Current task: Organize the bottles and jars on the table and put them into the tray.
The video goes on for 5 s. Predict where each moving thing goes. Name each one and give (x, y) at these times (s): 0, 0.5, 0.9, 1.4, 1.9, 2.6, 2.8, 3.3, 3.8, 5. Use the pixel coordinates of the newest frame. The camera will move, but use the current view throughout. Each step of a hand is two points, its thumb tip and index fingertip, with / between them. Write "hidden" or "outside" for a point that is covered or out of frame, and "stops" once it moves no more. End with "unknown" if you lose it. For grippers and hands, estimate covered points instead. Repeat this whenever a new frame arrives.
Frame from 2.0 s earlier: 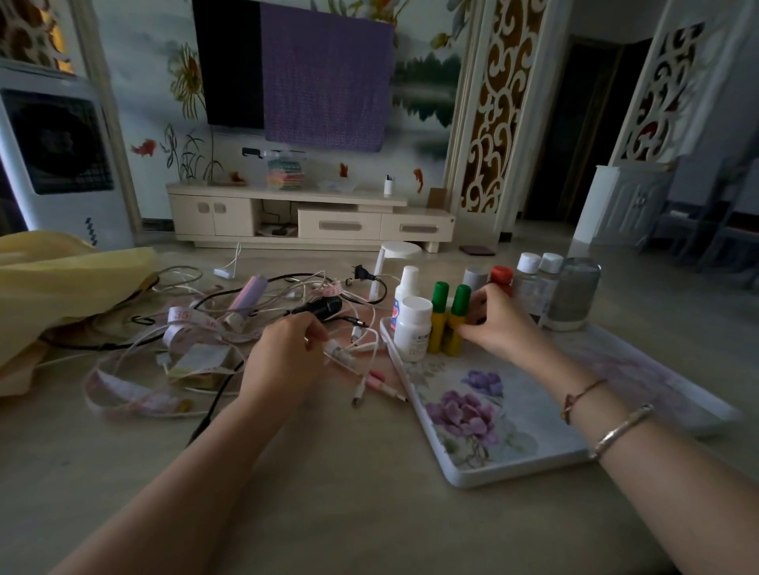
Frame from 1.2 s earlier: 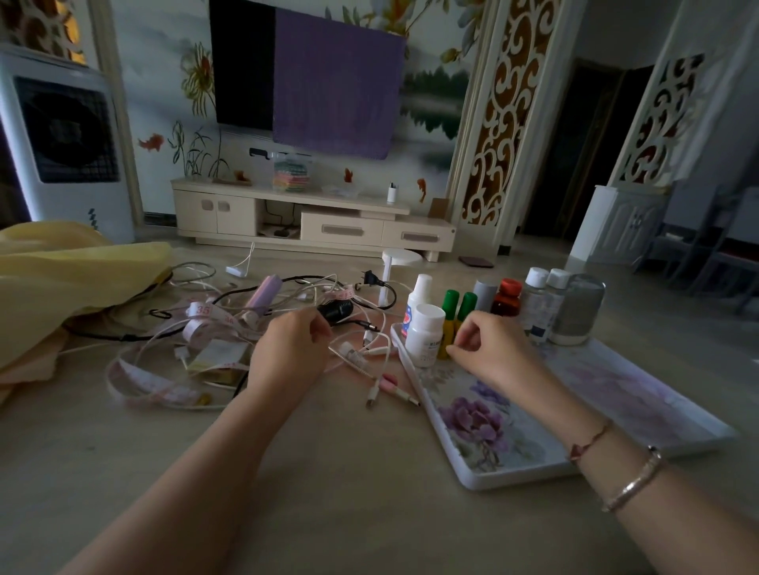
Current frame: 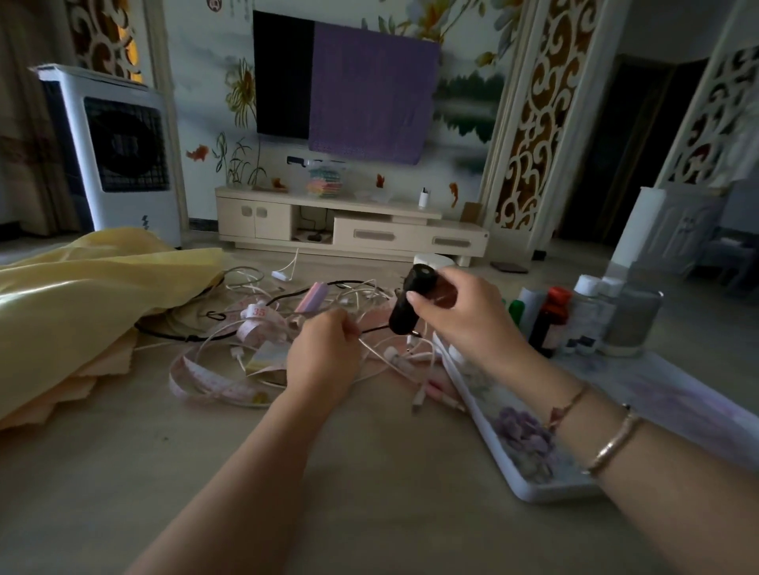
black bottle: (412, 299) (546, 345) (529, 339) stops
small clear vial: (400, 360) (400, 360) (400, 360) (400, 360) (464, 359) (560, 356) (542, 352) (536, 349) hidden hidden
small tan box: (269, 359) (269, 359) (269, 359) (269, 359) (269, 359) (269, 359) (269, 359) (269, 359) hidden (306, 341)
pink tape measure: (247, 339) (247, 339) (247, 339) (247, 339) (247, 339) (247, 339) (247, 339) (247, 339) (247, 339) (264, 329)
left hand: (342, 330)/(357, 333) (387, 332)/(398, 324) (387, 346)/(393, 339) (372, 344)/(379, 335) (364, 350)/(358, 347) (412, 356)/(411, 349) (407, 357)/(409, 352) (403, 364)/(409, 357) (355, 345)/(361, 350) (228, 341)/(242, 349)
right hand: (409, 292)/(418, 292) (536, 338)/(548, 340) (524, 339)/(532, 334) (524, 345)/(525, 340) (392, 348)/(386, 341) (555, 351)/(567, 348) (544, 347)/(547, 340) (544, 355)/(540, 352) (487, 371)/(488, 364) (283, 370)/(317, 332)

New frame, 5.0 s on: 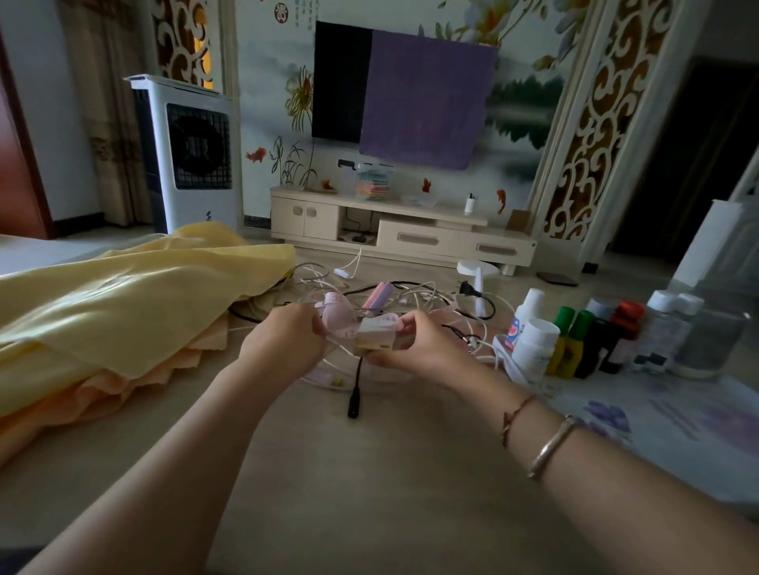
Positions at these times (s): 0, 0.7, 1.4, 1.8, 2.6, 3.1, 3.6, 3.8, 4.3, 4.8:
small tan box: (377, 334) (615, 367) (619, 364) stops
pink and purple handled tool: (377, 298) (377, 298) (377, 298) (377, 298) (377, 298) (377, 298) (376, 300) (378, 309) (434, 282) (631, 334)
pink tape measure: (337, 320) (335, 325) (335, 325) (335, 325) (335, 325) (335, 325) (289, 366) (288, 365) (293, 364) (337, 319)
left hand: (311, 328)/(321, 337) (423, 359)/(433, 356) (481, 360)/(480, 361) (480, 362)/(478, 363) (475, 365)/(479, 362) (382, 305)/(385, 311) (345, 311)/(351, 298) (345, 315)/(350, 296) (366, 309)/(378, 298) (520, 353)/(529, 342)
right hand: (360, 358)/(387, 327) (589, 356)/(597, 359) (631, 375)/(614, 347) (617, 369)/(640, 339) (618, 367)/(647, 343) (521, 360)/(525, 351) (385, 303)/(366, 276) (385, 313)/(372, 301) (447, 288)/(449, 265) (646, 334)/(647, 338)

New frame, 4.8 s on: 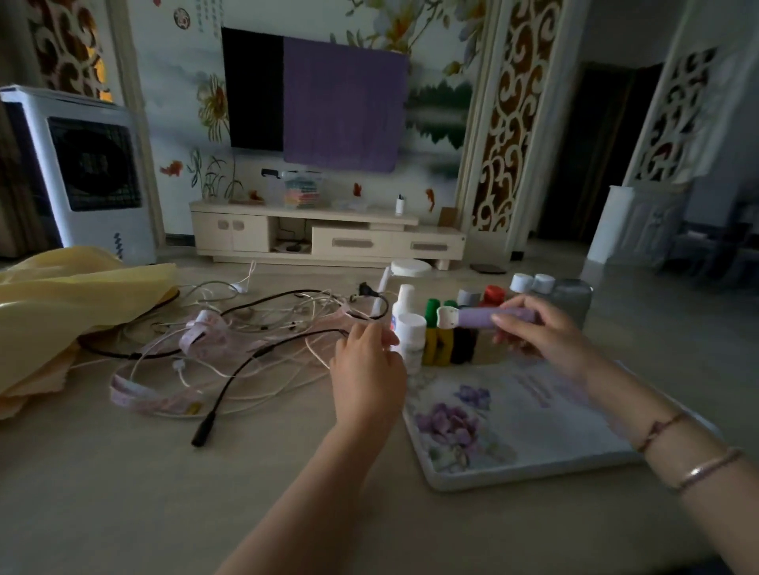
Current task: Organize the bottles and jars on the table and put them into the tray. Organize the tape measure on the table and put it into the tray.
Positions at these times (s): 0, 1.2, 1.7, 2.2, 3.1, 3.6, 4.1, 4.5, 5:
pink and purple handled tool: (486, 318) (550, 343) (568, 346) (561, 351) stops
pink tape measure: (202, 344) (202, 344) (202, 344) (202, 344) (202, 336) (211, 332) (245, 344) (250, 368) (204, 366)
left hand: (383, 350)/(393, 338) (430, 360)/(439, 362) (427, 358)/(439, 362) (370, 374)/(381, 380) (160, 351)/(165, 326) (213, 342)/(215, 332) (212, 339)/(203, 380) (217, 355)/(210, 410) (189, 296)/(200, 346)
right hand: (490, 316)/(493, 320) (534, 358)/(534, 337) (541, 358)/(545, 338) (438, 352)/(441, 358) (215, 332)/(220, 308) (192, 316)/(193, 322) (297, 371)/(287, 371) (301, 370)/(287, 373) (177, 393)/(174, 375)

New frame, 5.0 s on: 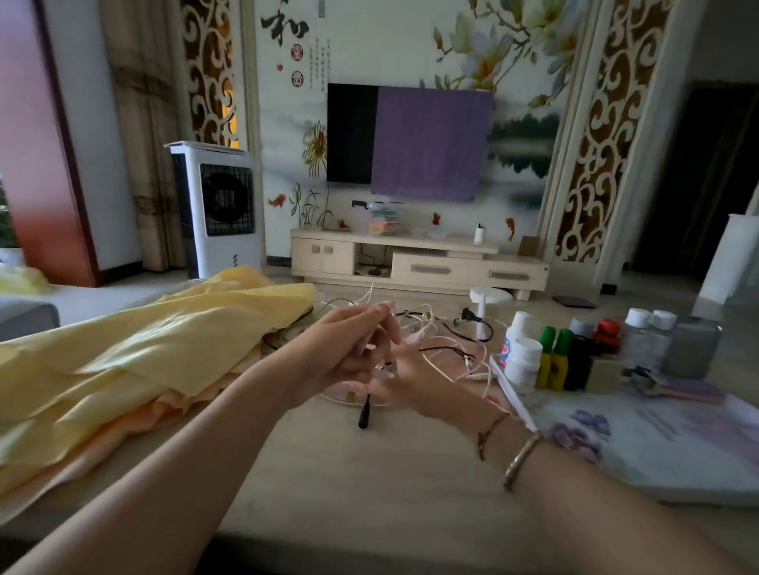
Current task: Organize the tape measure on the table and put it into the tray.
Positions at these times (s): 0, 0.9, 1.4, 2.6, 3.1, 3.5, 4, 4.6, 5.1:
pink tape measure: (379, 362) (383, 345) (372, 323) (366, 284) (404, 306) (408, 309) (413, 311) (413, 323) (396, 310)
left hand: (395, 308)/(401, 344) (353, 370)/(337, 304) (351, 287)/(364, 304) (369, 296)/(374, 317) (430, 336)/(409, 352) (426, 337)/(421, 341) (434, 337)/(423, 352) (424, 350)/(417, 359) (389, 329)/(386, 353)
right hand: (353, 381)/(349, 368) (420, 313)/(433, 333) (422, 328)/(434, 338) (414, 246)/(391, 282) (407, 249)/(377, 273) (417, 256)/(383, 285) (419, 256)/(386, 279) (404, 281)/(381, 309) (416, 294)/(400, 314)

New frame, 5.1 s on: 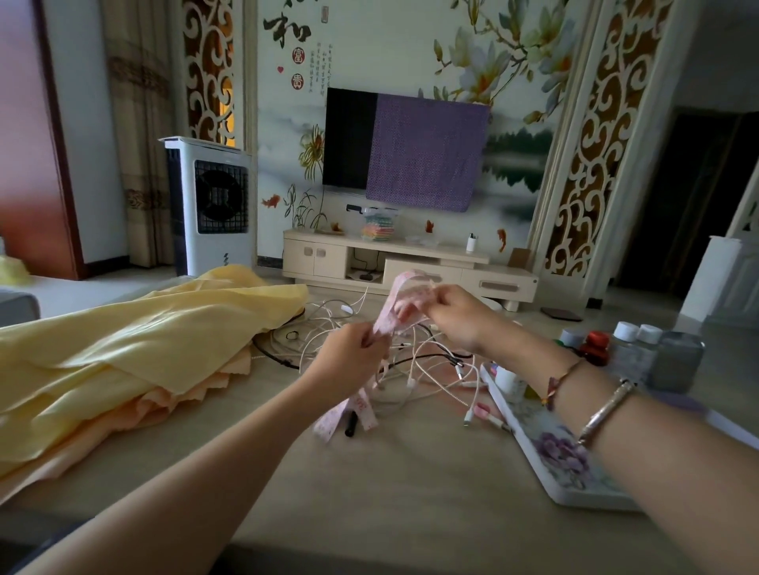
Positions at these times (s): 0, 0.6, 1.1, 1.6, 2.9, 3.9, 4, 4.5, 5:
pink tape measure: (391, 314) (395, 254) (398, 376) (413, 427) (420, 375) (397, 355) (412, 353) (425, 357) (418, 351)
left hand: (383, 333)/(380, 357) (344, 249)/(351, 270) (292, 372)/(294, 362) (416, 406)/(410, 395) (379, 349)/(377, 349) (341, 346)/(343, 349) (380, 334)/(379, 341) (403, 338)/(396, 344) (394, 324)/(384, 335)
right hand: (412, 299)/(395, 319) (443, 266)/(436, 295) (437, 337)/(442, 354) (443, 442)/(445, 430) (426, 363)/(430, 381) (446, 353)/(447, 378) (434, 354)/(432, 379) (443, 356)/(432, 371) (443, 359)/(426, 351)

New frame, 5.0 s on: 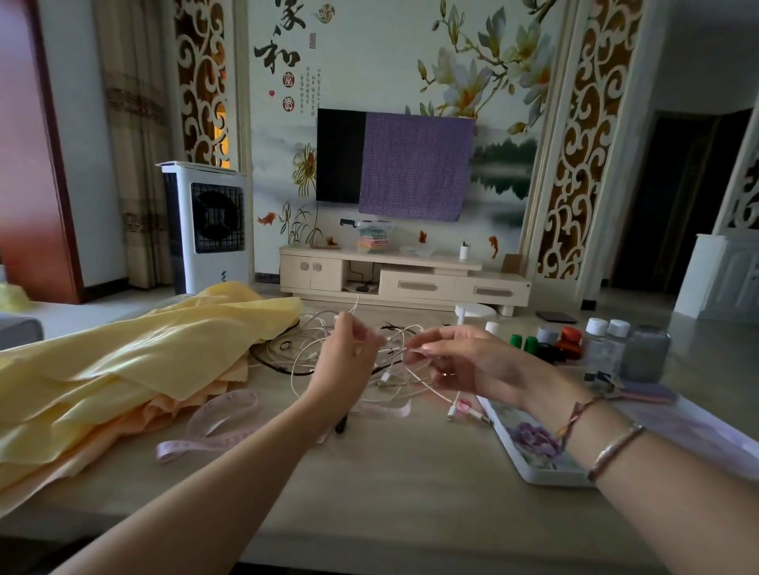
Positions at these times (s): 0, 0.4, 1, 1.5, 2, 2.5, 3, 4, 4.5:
pink tape measure: (397, 350) (402, 329) (412, 329) (418, 340) (368, 324) (365, 352) (360, 307) (377, 320) (341, 369)
left hand: (376, 327)/(367, 337) (402, 328)/(396, 341) (406, 320)/(421, 350) (420, 327)/(437, 360) (330, 310)/(328, 319) (394, 266)/(418, 258) (377, 223)/(397, 223) (313, 264)/(323, 262) (255, 353)/(259, 345)
right hand: (419, 355)/(403, 350) (424, 324)/(416, 317) (428, 319)/(419, 325) (427, 320)/(426, 312) (474, 341)/(474, 335) (393, 299)/(380, 297) (399, 287)/(403, 288) (421, 357)/(434, 379) (425, 384)/(424, 376)

